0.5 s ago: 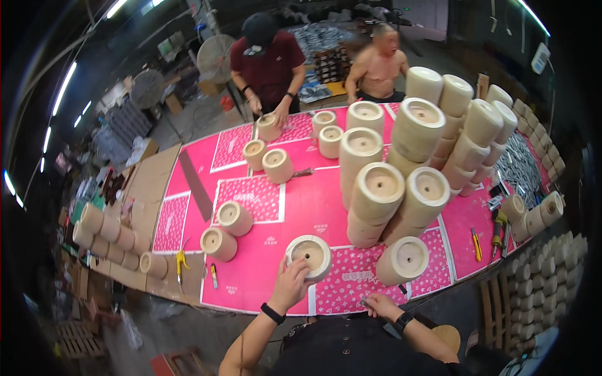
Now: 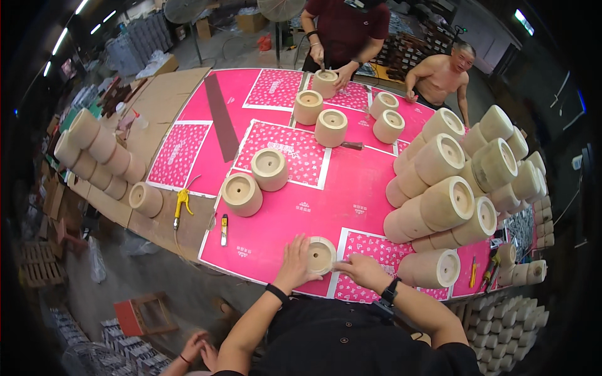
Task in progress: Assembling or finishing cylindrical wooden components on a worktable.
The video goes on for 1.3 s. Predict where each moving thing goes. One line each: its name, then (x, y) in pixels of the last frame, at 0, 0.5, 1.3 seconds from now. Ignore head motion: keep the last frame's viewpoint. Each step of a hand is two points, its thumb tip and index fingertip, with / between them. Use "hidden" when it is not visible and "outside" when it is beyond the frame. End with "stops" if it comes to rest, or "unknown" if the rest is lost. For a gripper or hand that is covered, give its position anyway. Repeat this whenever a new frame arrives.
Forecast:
small metal scraper: (339, 266) (321, 247) (320, 248)
right hand: (343, 272)/(339, 267) (328, 254)/(328, 251) (323, 259)/(321, 254)

